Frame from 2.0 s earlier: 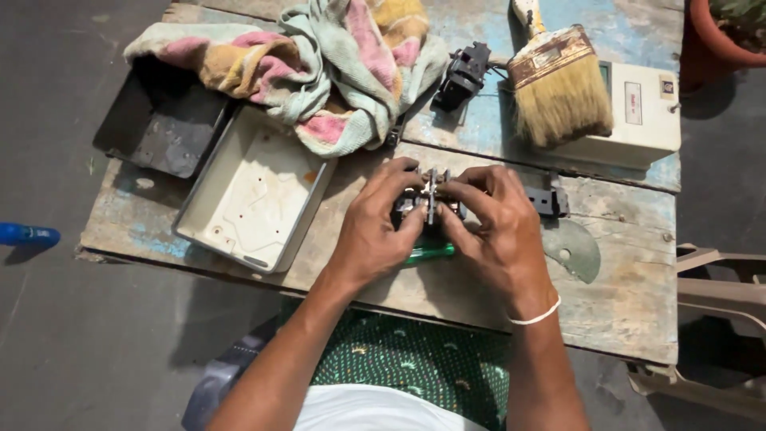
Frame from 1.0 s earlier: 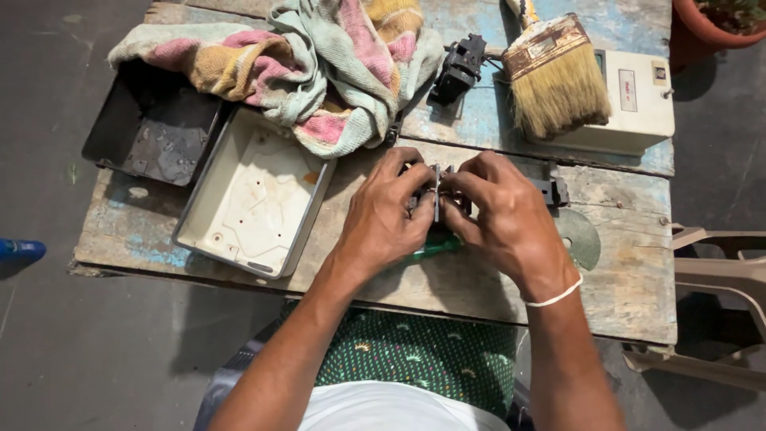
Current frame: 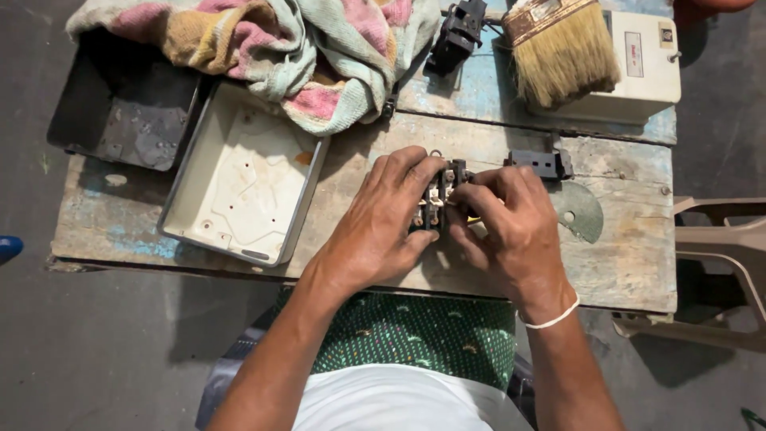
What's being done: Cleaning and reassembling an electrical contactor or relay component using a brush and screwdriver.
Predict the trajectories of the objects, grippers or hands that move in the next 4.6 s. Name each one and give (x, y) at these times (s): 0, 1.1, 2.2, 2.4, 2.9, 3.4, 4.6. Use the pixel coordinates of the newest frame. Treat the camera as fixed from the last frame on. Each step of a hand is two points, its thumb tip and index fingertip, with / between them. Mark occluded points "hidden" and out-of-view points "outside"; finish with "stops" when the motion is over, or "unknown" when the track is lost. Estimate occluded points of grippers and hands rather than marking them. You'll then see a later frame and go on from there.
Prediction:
left hand: (425, 237)/(439, 158) (426, 246)/(440, 170) (425, 249)/(442, 179) (425, 249)/(442, 181) (426, 250)/(441, 179) (424, 249)/(441, 178) (428, 239)/(443, 165)
right hand: (455, 219)/(463, 193) (452, 225)/(458, 204) (448, 225)/(458, 209) (445, 228)/(460, 211) (451, 228)/(458, 212) (456, 235)/(473, 210) (455, 216)/(459, 200)

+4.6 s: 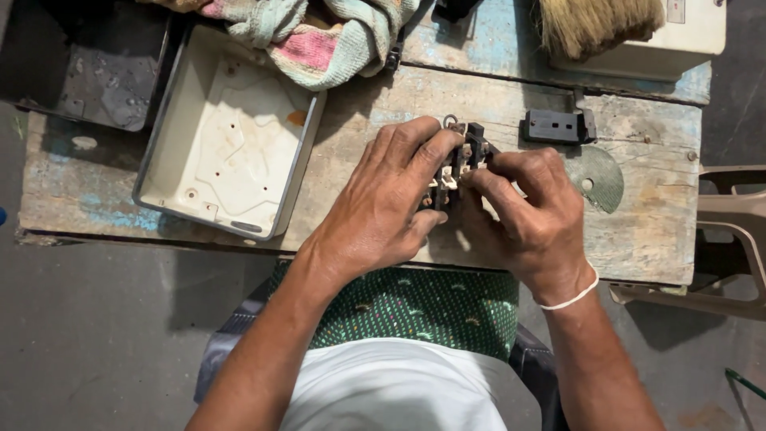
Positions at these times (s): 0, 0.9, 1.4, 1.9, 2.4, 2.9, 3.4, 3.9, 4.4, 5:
black contactor body with metal contacts: (455, 168) (454, 167) (450, 165) (450, 165) (456, 162) (453, 162) (454, 161) (453, 156) (454, 156) (456, 151)
left hand: (435, 218)/(457, 136) (435, 218)/(455, 134) (427, 214)/(456, 132) (428, 215)/(455, 131) (429, 185)/(432, 157) (428, 181)/(425, 171) (425, 184)/(427, 171) (442, 191)/(444, 163) (445, 188)/(441, 153) (441, 160)/(434, 137)
right hand: (466, 193)/(473, 175) (467, 191)/(473, 173) (447, 192)/(457, 171) (446, 189)/(455, 168) (490, 174)/(498, 155) (485, 180)/(487, 158) (479, 180)/(488, 162) (462, 186)/(469, 163) (469, 183)/(474, 161) (485, 161)/(497, 139)

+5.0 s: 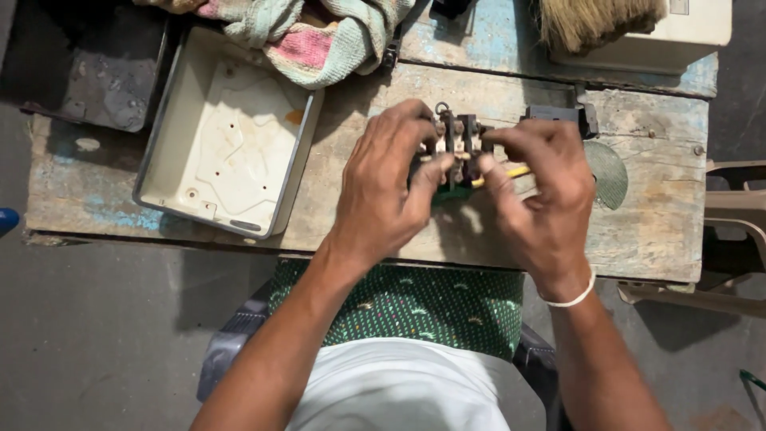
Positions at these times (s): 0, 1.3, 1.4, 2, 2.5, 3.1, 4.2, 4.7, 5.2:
black contactor body with metal contacts: (452, 151) (458, 127) (468, 125) (495, 124) (512, 124) (516, 127) (486, 142) stops
black ribbed contactor cover: (559, 117) (559, 117) (559, 117) (559, 117) (559, 117) (559, 117) (492, 148) (519, 91) (510, 117)
left hand: (438, 160)/(431, 138) (444, 131)/(437, 96) (450, 135)/(450, 103) (443, 121)/(457, 101) (474, 132)/(475, 106) (472, 140)/(481, 92) (496, 186)/(496, 142) (451, 187)/(402, 116) (507, 215)/(503, 121)
right hand: (481, 160)/(493, 138) (542, 122)/(537, 115) (535, 138)/(538, 124) (537, 144)/(537, 139) (488, 127)/(497, 99) (568, 114)/(584, 85) (514, 180)/(546, 129) (518, 121)/(536, 107) (501, 159)/(530, 143)

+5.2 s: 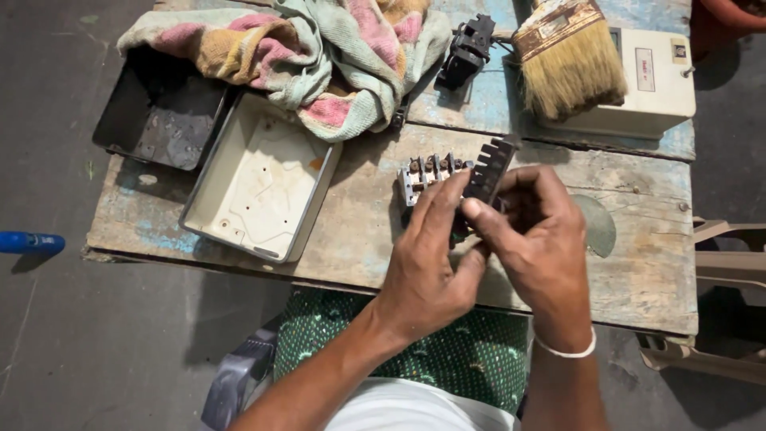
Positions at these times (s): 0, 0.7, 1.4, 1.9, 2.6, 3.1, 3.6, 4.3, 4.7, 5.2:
black contactor body with metal contacts: (429, 180) (429, 180) (429, 180) (429, 180) (415, 197) (426, 200) (432, 195) (450, 202) stops
black ribbed contactor cover: (488, 174) (445, 178) (459, 202) (473, 174) (439, 182) (442, 181) (443, 176) (469, 165) (479, 166) (482, 154)
left hand: (476, 248)/(465, 172) (432, 190)/(424, 140) (448, 179)/(472, 143) (392, 177)/(404, 140) (394, 200)/(403, 158) (402, 200)/(406, 163) (404, 196)/(404, 155) (424, 183)/(431, 143) (444, 186)/(460, 144) (451, 180)/(451, 128)
right hand: (471, 203)/(496, 191) (442, 233)/(471, 161) (453, 266)/(468, 163) (442, 203)/(494, 157) (404, 212)/(456, 165) (447, 190)/(460, 155) (452, 194)/(461, 153) (494, 181)/(517, 121) (513, 181)/(525, 153) (508, 182)/(530, 150)

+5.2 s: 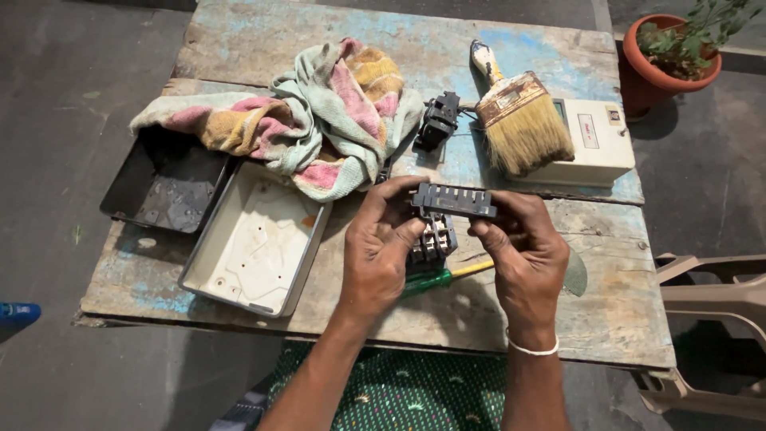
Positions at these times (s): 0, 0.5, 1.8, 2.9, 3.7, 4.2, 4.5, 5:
black ribbed contactor cover: (454, 201) (446, 208) (437, 204) (430, 181) (428, 177) (425, 178) (423, 178) (418, 185)
wide paintbrush: (521, 110) (521, 110) (521, 110) (564, 111) (539, 171) (504, 190) (593, 173) (546, 183)
left hand: (427, 224)/(423, 180) (416, 213)/(417, 182) (417, 176)/(433, 164) (408, 150)/(442, 139) (428, 152)/(439, 128) (431, 159)/(440, 124) (410, 151)/(425, 129) (412, 157)/(425, 137)
right hand: (475, 223)/(490, 195) (464, 237)/(472, 229) (428, 248)/(441, 224) (569, 134)/(576, 126) (504, 177)/(516, 159) (492, 218)/(498, 193) (549, 194)/(541, 176) (499, 201)/(508, 185)

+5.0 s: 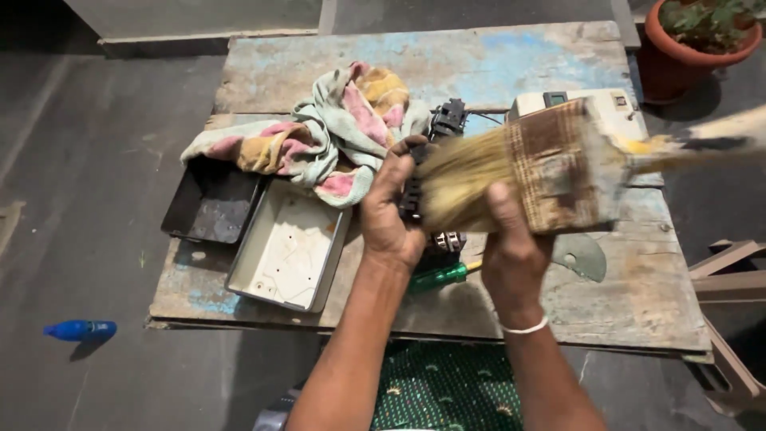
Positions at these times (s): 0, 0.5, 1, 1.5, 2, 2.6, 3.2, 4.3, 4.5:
black ribbed contactor cover: (414, 186) (415, 184) (415, 183) (409, 168) (398, 167) (388, 185) (396, 192) (401, 194) (405, 202)
wide paintbrush: (539, 170) (487, 205) (508, 210) (486, 212) (476, 208) (532, 196) (540, 146) (522, 165) (481, 138)
left hand: (405, 160)/(415, 141) (403, 166)/(413, 152) (396, 165)/(413, 149) (358, 154)/(409, 148) (346, 162)/(394, 147) (354, 153)/(379, 153) (386, 174)/(387, 145) (386, 175)/(398, 147) (396, 180)/(402, 155)
right hand: (491, 193)/(499, 176) (471, 219)/(486, 188) (481, 226)/(499, 200) (462, 231)/(477, 204) (457, 226)/(470, 200) (494, 228)/(501, 207) (491, 152)/(497, 145) (494, 167)/(507, 153) (452, 159)/(460, 149)

